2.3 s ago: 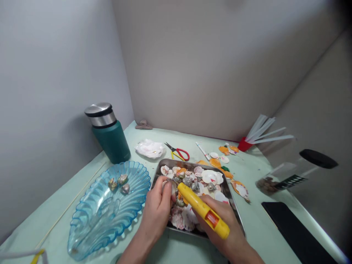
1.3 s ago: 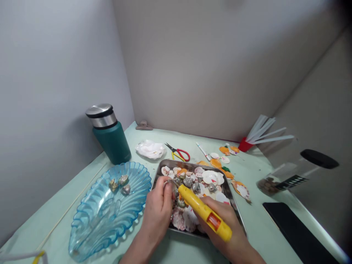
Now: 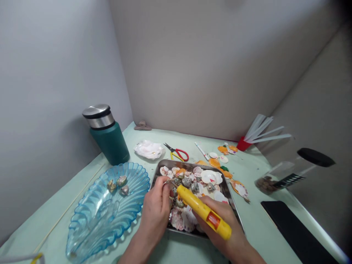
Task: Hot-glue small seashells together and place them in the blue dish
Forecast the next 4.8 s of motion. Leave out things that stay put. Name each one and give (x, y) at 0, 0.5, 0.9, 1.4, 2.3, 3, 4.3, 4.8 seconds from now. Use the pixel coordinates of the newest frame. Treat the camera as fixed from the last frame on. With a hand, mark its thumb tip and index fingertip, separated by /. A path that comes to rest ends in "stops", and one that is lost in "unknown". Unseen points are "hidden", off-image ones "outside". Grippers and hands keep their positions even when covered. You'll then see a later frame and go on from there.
yellow hot glue gun: (203, 210) (205, 207) (206, 205) (208, 203) (202, 209) (202, 207) (200, 210) (199, 211)
left hand: (168, 184)/(172, 184) (171, 185)/(175, 188) (170, 183)/(174, 187) (171, 186)/(175, 187) (172, 182)/(174, 191) (173, 184)/(176, 193) (173, 186)/(175, 190) (172, 186)/(172, 190)

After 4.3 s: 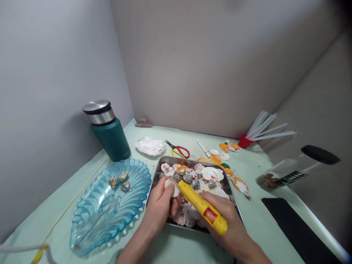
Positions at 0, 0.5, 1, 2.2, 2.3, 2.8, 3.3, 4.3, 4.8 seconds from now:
yellow hot glue gun: (202, 206) (201, 207) (200, 205) (200, 206) (199, 206) (199, 206) (218, 190) (237, 178) (215, 211)
small white seashell piece: (173, 188) (171, 186) (173, 187) (173, 187) (173, 187) (172, 188) (173, 186) (173, 185) (170, 181)
right hand: (199, 209)/(198, 212) (197, 210)/(198, 212) (197, 209)/(199, 214) (197, 209)/(198, 214) (196, 209)/(196, 212) (196, 208)/(196, 212) (212, 193)/(212, 197) (228, 183)/(228, 181) (203, 214)/(202, 211)

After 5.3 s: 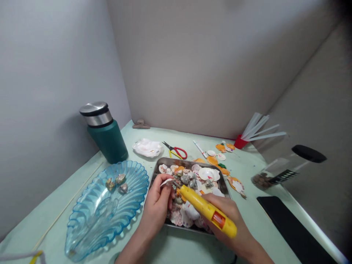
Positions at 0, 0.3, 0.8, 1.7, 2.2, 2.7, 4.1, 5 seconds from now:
left hand: (172, 181)/(174, 181) (175, 182)/(175, 183) (175, 184)/(174, 182) (178, 185)/(177, 182) unknown

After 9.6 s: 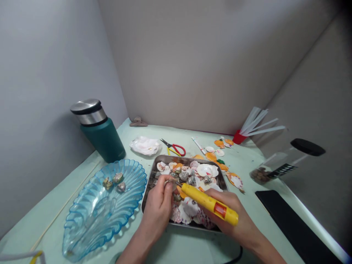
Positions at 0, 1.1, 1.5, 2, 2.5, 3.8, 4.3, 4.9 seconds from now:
yellow hot glue gun: (209, 203) (211, 196) (211, 203) (210, 203) (210, 203) (212, 192) (216, 179) (219, 178)
right hand: (203, 209)/(208, 214) (202, 203)/(207, 205) (203, 208)/(206, 212) (202, 211)/(207, 214) (202, 211)/(202, 210) (202, 199)/(205, 198) (204, 184)/(208, 193) (207, 185)/(217, 198)

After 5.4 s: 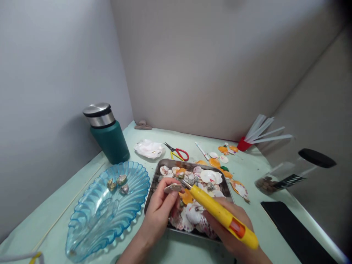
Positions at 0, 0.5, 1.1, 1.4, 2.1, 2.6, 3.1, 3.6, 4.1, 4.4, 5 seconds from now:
yellow hot glue gun: (221, 214) (224, 215) (224, 214) (224, 215) (219, 195) (208, 190) (207, 189) stops
small white seashell piece: (173, 188) (173, 189) (174, 190) (174, 190) (177, 194) (178, 195) (177, 194) (177, 194) (176, 193) (177, 193) (174, 190)
left hand: (176, 188)/(179, 189) (179, 189)/(179, 188) (182, 192)/(180, 189) (183, 194)/(181, 190) (178, 194)/(184, 193) (178, 196)/(184, 196) (179, 196)/(184, 194) (179, 196)/(182, 192) (180, 195)/(184, 193) (179, 194)/(183, 193) (181, 192)/(179, 192)
right hand: (206, 214)/(206, 211) (209, 213)/(207, 209) (209, 212)/(207, 208) (210, 213)/(208, 208) (200, 202)/(200, 196) (189, 195)/(191, 194) (188, 194)/(188, 196) (188, 192)/(189, 198) (186, 192)/(189, 201) (185, 192)/(189, 203) (191, 189)/(191, 189)

